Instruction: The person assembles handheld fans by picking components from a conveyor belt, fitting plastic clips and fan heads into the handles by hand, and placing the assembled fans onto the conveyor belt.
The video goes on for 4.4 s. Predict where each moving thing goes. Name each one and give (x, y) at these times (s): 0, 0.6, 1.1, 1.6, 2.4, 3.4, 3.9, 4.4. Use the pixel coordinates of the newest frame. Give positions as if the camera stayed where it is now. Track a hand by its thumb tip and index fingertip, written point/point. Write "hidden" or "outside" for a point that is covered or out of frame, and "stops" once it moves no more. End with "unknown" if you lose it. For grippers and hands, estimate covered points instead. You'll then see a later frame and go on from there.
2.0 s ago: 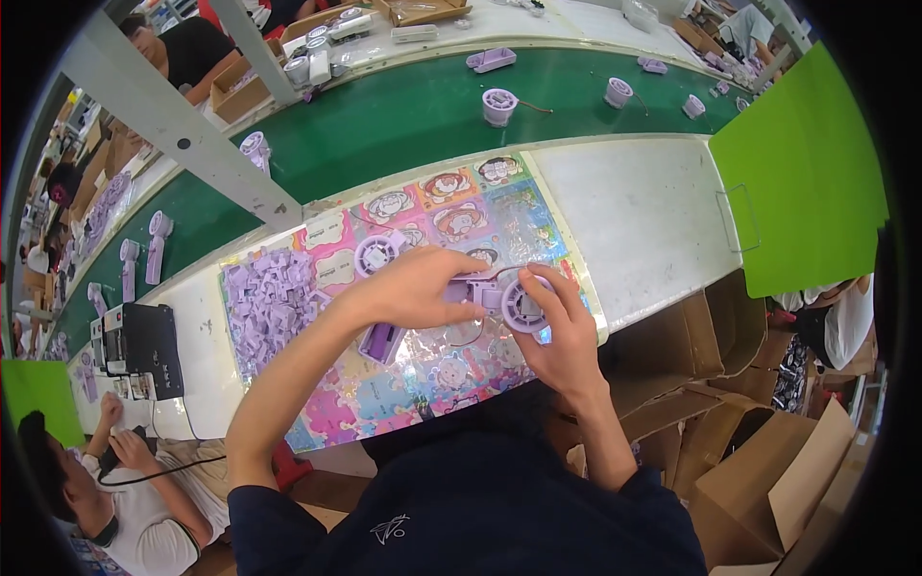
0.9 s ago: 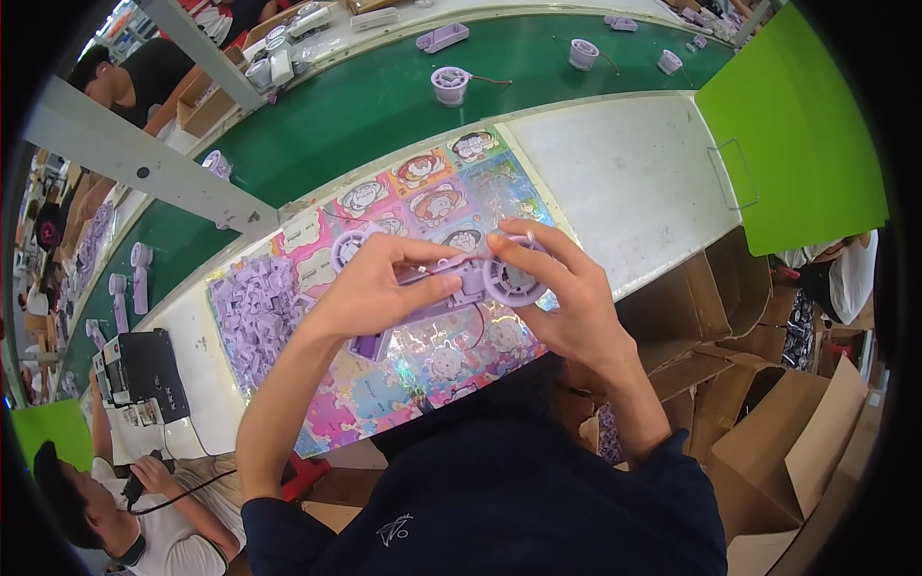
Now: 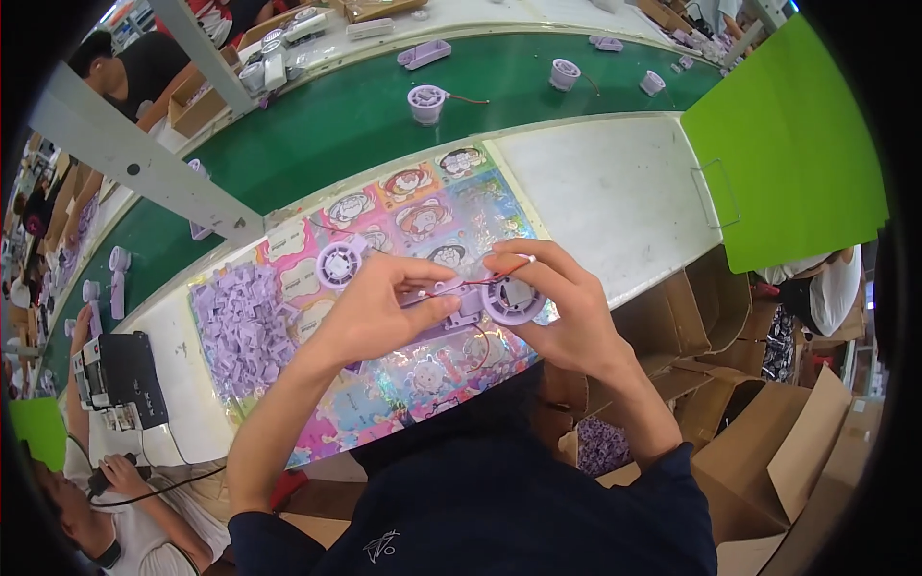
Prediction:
round purple fan head: (511, 295) (405, 129) (290, 114) (208, 168) stops
purple fan handle shell: (449, 308) (362, 177) (297, 161) (210, 202) stops
round purple fan head: (340, 265) (340, 265) (340, 265) (340, 265) (353, 261) (454, 271) (461, 298) (466, 324)
purple fan handle shell: (353, 344) (353, 344) (353, 344) (353, 344) (367, 347) (356, 363) (337, 363) (337, 363)
small purple plastic clip: hidden hidden hidden hidden hidden (307, 293) (495, 217) (489, 300)
left hand: (455, 311)/(452, 281) (390, 183)/(384, 162) (303, 136)/(295, 148) (378, 289)/(342, 245) (386, 368)/(389, 326) (389, 357)/(371, 341) (481, 284)/(463, 238) (460, 342)/(462, 313)
right hand: (507, 312)/(490, 270) (482, 248)/(498, 213) (466, 259)/(471, 242) (473, 256)/(476, 242) (369, 277)/(343, 239) (322, 304)/(311, 291) (488, 235)/(493, 211) (497, 320)/(480, 284)

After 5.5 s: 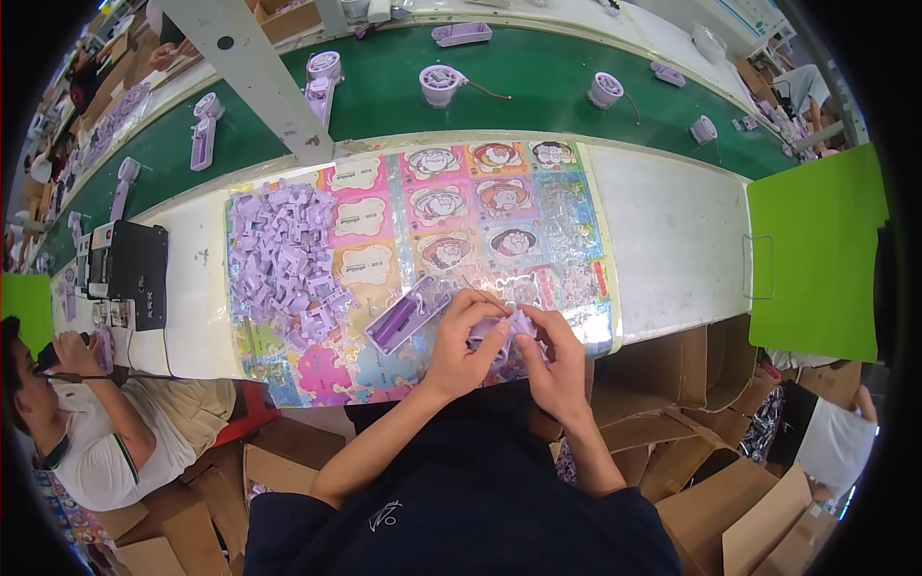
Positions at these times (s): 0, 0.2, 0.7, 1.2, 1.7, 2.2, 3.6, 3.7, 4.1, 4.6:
round purple fan head: (490, 340) (492, 349) (481, 326) (516, 322) (502, 320) (506, 307) (467, 69) (472, 64) (444, 48) (444, 48)
purple fan handle shell: (408, 315) (408, 315) (408, 315) (430, 318) (438, 333) (434, 317) (455, 111) (463, 104) (433, 82) (433, 82)
round purple fan head: (439, 85) (439, 85) (439, 85) (439, 85) (439, 85) (439, 85) (439, 85) (439, 85) (359, 64) (416, 160)
small purple plastic clip: (519, 325) (518, 332) (500, 292) (482, 323) (463, 324) hidden hidden hidden hidden hidden
left hand: (505, 329)/(505, 316) (506, 333)/(503, 326) (461, 337)/(458, 286) (424, 338)/(423, 288) (450, 353)/(451, 299) (460, 326)/(456, 288) (461, 96)/(444, 102) (464, 86)/(451, 91) (399, 89)/(389, 66) (408, 199)/(424, 167)
right hand: (520, 335)/(521, 308) (514, 342)/(516, 317) (463, 361)/(497, 296) (499, 339)/(504, 290) (507, 341)/(475, 298) (515, 320)/(473, 285) (515, 264)/(523, 244) (519, 267)/(527, 248) (522, 263)/(529, 247) (521, 256)/(529, 240)

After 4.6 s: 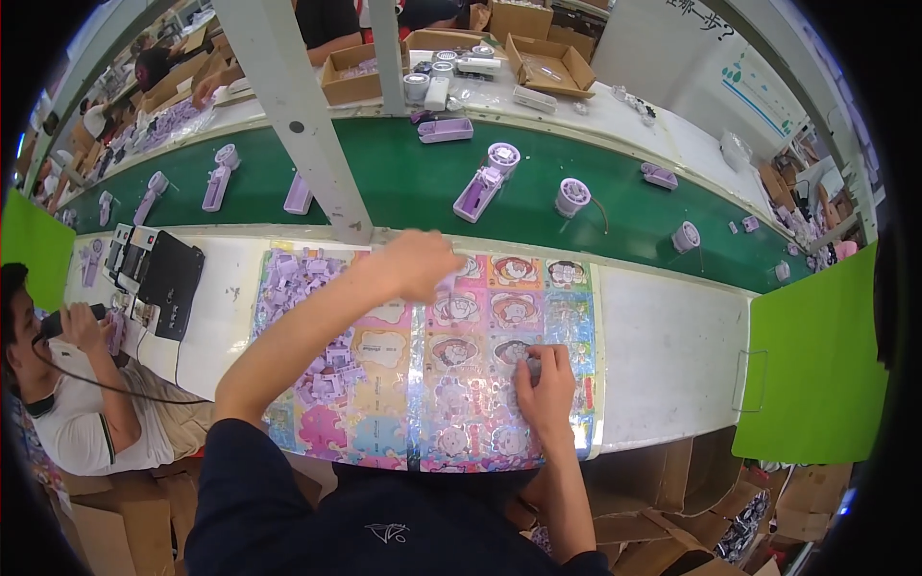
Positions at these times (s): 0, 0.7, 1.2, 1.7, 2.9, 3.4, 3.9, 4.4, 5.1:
round purple fan head: (444, 275) (400, 305) (400, 305) (400, 305) hidden hidden (436, 319) (436, 319) (413, 353)
purple fan handle shell: (445, 130) (431, 130) (460, 117) (446, 413) (449, 400) stops
round purple fan head: (572, 196) (568, 188) (595, 196) (540, 277) stops
small purple plastic clip: hidden hidden hidden hidden (345, 284) hidden hidden hidden (447, 326)
left hand: (431, 295)/(450, 267) (408, 147)/(408, 108) (456, 142)/(434, 102) (421, 411)/(457, 380) (454, 322)/(449, 298) (460, 330)/(450, 294) (451, 326)/(437, 293) (449, 327)/(435, 294) (433, 329)/(432, 325)
right hand: (522, 363)/(531, 350) (541, 210)/(563, 180) (563, 205)/(593, 187) (522, 284)/(549, 250) (349, 297)/(350, 281) (381, 328)/(383, 309) (461, 268)/(465, 280) (455, 288)/(464, 301) (444, 335)/(441, 319)

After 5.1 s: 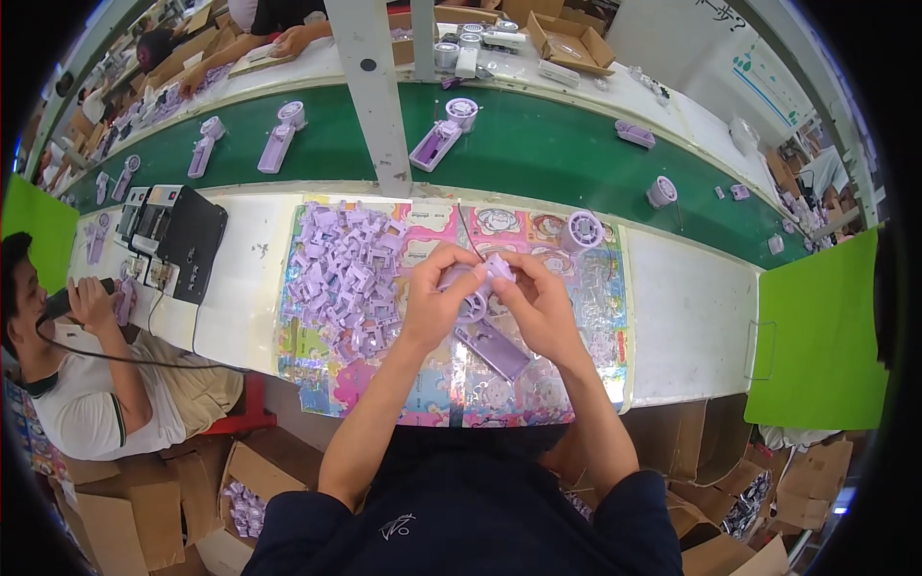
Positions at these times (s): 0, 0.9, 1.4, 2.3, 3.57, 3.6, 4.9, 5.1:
round purple fan head: (465, 295) (571, 333) (582, 350) (550, 348) (506, 142) (498, 133) (472, 107) (472, 107)
purple fan handle shell: (493, 347) (492, 365) (474, 337) (482, 357) (481, 171) (475, 167) (454, 146) (454, 146)
round purple fan head: (583, 230) (583, 230) (583, 230) (583, 230) (583, 230) (583, 230) (586, 267) (586, 268)
purple fan handle shell: (634, 134) (634, 134) (634, 134) (634, 134) (634, 134) (634, 134) (584, 112) (579, 116)
small purple plastic clip: (497, 269) (554, 309) (549, 356) (506, 355) hidden hidden hidden hidden
left hand: (482, 274)/(480, 271) (496, 351)/(490, 338) (476, 350)/(467, 299) (501, 376)/(505, 334) (494, 166)/(478, 156) (490, 159)/(474, 150) (584, 301)/(601, 259) (585, 302)/(601, 258)
right hand: (495, 278)/(490, 263) (555, 319)/(570, 300) (569, 372)/(574, 324) (544, 369)/(544, 333) (557, 303)/(566, 293) (554, 302)/(564, 293) (587, 141)/(582, 124) (582, 134)/(577, 125)

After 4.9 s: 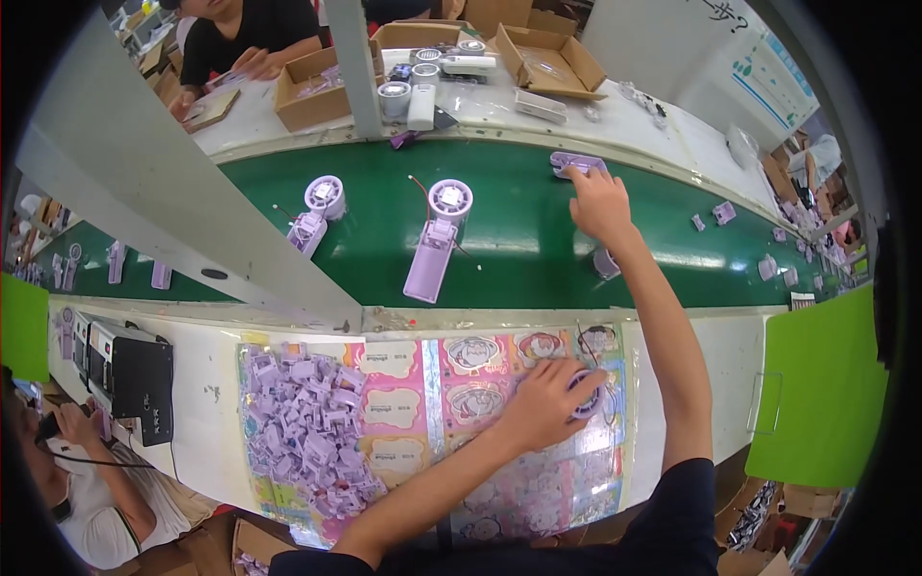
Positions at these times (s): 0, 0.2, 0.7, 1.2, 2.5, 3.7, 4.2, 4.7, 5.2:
round purple fan head: (583, 393) (583, 395) (576, 421) hidden (473, 497) (480, 520) (558, 486) (591, 493) (555, 499)
purple fan handle shell: (578, 166) (568, 163) (496, 348) (497, 374) (497, 374) (497, 374) (503, 362) (495, 452) (495, 475)
small purple plastic clip: hidden hidden hidden hidden (493, 457) (502, 489) (531, 484) (560, 479) (519, 481)
left hand: (580, 416)/(601, 374) (580, 417)/(601, 374) (586, 421)/(598, 381) (563, 448)/(569, 416) (484, 487)/(475, 468) (485, 495)/(489, 486) (462, 375)/(521, 367) (489, 472)/(493, 424) (500, 501)/(502, 460)
right hand: (578, 196)/(572, 173) (570, 181)/(563, 168) (513, 379)/(508, 372) (381, 392)/(361, 383) (498, 469)/(504, 457) (503, 498)/(499, 480) (532, 476)/(561, 442) (564, 497)/(600, 462) (543, 497)/(568, 465)

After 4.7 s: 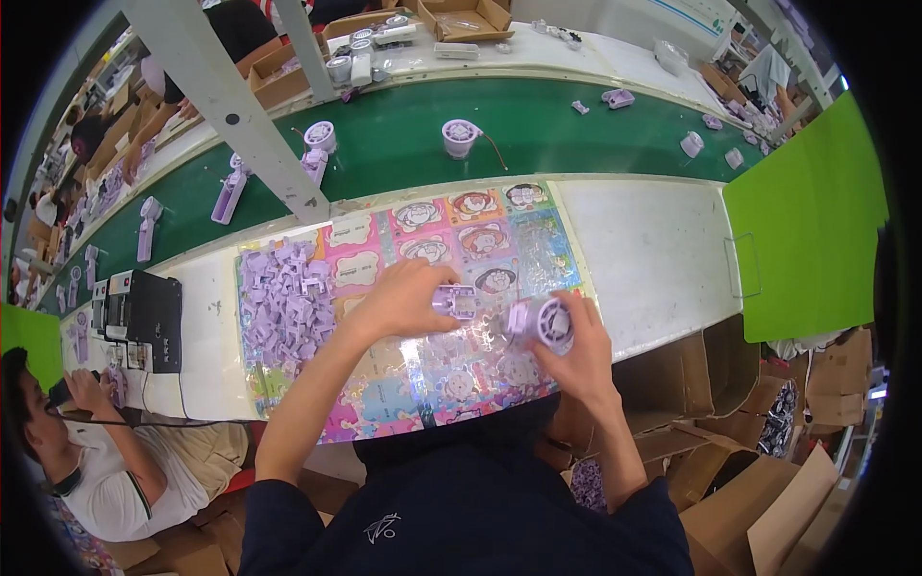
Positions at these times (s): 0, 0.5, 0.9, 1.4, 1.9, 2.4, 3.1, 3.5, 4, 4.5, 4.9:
round purple fan head: (549, 323) (509, 323) (502, 283) (375, 119) (350, 117) stops
purple fan handle shell: (452, 301) (455, 319) (446, 284) (365, 163) (347, 157) stops
round purple fan head: (460, 137) (460, 137) (460, 137) (460, 137) (443, 126) (442, 186) (438, 179) (456, 198) (454, 292) (441, 327) (417, 278)
small purple plastic clip: (519, 320) (476, 320) hidden hidden hidden hidden hidden hidden hidden hidden hidden
small purple plastic clip: (579, 107) (579, 107) (579, 107) (579, 107) (579, 107) (579, 107) (529, 116) (477, 166) (462, 260) (433, 297) (416, 244)
left hand: (451, 323)/(448, 279) (465, 347)/(461, 311) (460, 298)/(452, 273) (375, 145)/(365, 152) (454, 153)/(445, 130) (463, 209)/(463, 188) (462, 208)/(464, 187) (470, 228)/(463, 188) (474, 298)/(460, 257) (457, 306)/(454, 307) (420, 269)/(418, 270)
right hand: (531, 343)/(551, 295) (506, 339)/(509, 282) (504, 299)/(519, 245) (501, 290)/(509, 275) (504, 289)/(511, 275) (506, 276)/(513, 260) (537, 136)/(537, 129) (487, 184)/(489, 175) (479, 272)/(479, 256) (465, 311)/(460, 292) (487, 236)/(488, 217)

